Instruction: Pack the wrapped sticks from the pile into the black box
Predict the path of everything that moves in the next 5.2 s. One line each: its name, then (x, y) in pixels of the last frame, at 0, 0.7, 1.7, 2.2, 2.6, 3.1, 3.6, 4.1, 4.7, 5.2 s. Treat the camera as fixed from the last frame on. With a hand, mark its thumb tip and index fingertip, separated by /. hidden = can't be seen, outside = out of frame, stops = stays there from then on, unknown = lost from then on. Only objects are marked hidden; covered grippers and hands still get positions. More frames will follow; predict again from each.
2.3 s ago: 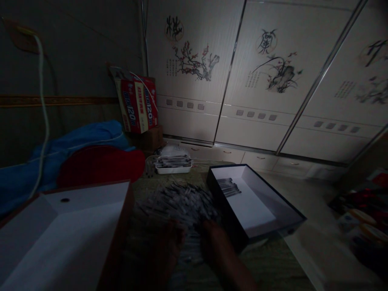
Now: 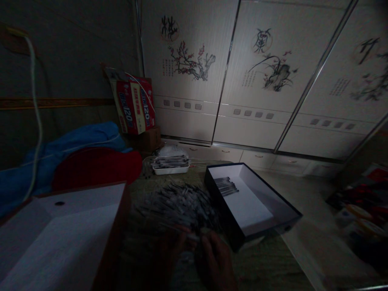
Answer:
slim clear-wrapped stick: (189, 234) (189, 234) (189, 235) (188, 235) (190, 236) (216, 213) (215, 213) (213, 214) (207, 225) (190, 232)
left hand: (188, 231)/(188, 233) (187, 230)/(185, 232) (184, 231)/(185, 234) (186, 231)/(186, 234) (186, 233)/(188, 236) (180, 236)/(182, 232) (167, 257)/(171, 250) (182, 205)/(188, 198) (182, 203)/(183, 205) (176, 221)/(172, 218)
right hand: (203, 241)/(200, 245) (200, 247)/(200, 235) (200, 253)/(201, 239) (202, 249)/(199, 239) (199, 255)/(198, 244) (216, 235)/(215, 226) (217, 234)/(211, 229) (214, 239)/(211, 229) (210, 245)/(208, 231) (204, 246)/(200, 256)

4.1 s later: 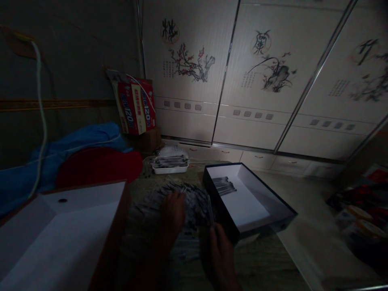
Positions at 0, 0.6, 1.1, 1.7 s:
slim clear-wrapped stick: (210, 213) (204, 223) (187, 229) (187, 237)
left hand: (181, 203)/(186, 197) (179, 201)/(181, 203) (173, 218)/(170, 216) (177, 220)/(176, 221)
right hand: (210, 236)/(208, 227) (206, 242)/(205, 229) (200, 242)/(196, 252) (196, 248)/(193, 245)

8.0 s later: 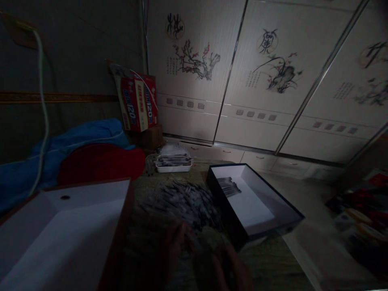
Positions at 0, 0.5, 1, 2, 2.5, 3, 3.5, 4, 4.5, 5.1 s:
slim clear-wrapped stick: hidden (189, 231) (183, 224) (193, 228) stops

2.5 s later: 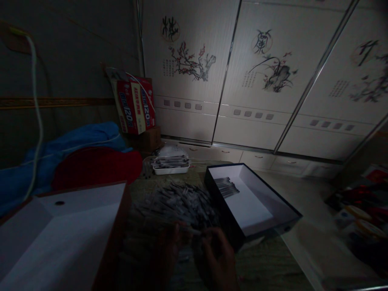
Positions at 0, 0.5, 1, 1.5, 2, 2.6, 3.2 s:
right hand: (203, 240)/(203, 237) (204, 239)/(203, 238) (205, 242)/(202, 237) (204, 243)/(201, 237) (204, 245)/(200, 240) (204, 247)/(202, 236) (201, 253)/(199, 243)

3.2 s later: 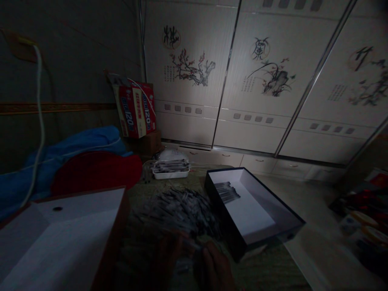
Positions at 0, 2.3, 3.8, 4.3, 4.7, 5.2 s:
slim clear-wrapped stick: (190, 242) (188, 244) (223, 210) (230, 198) (227, 195) (229, 198)
left hand: (181, 234)/(184, 239) (181, 226)/(177, 224) (171, 226)/(179, 219) (170, 228)/(176, 227) (171, 229)/(176, 230) (171, 230)/(175, 231)
right hand: (201, 262)/(199, 252) (197, 258)/(192, 256) (228, 229)/(222, 232) (237, 201)/(237, 198) (229, 204)/(228, 198) (229, 199)/(228, 203)

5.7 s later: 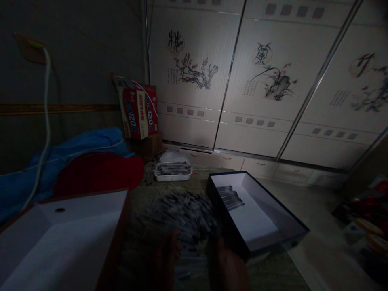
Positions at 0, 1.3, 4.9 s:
left hand: (175, 236)/(179, 237) (154, 234)/(161, 224) (170, 240)/(172, 235)
right hand: (221, 253)/(214, 250) (217, 259)/(213, 258) (214, 251)/(208, 248)

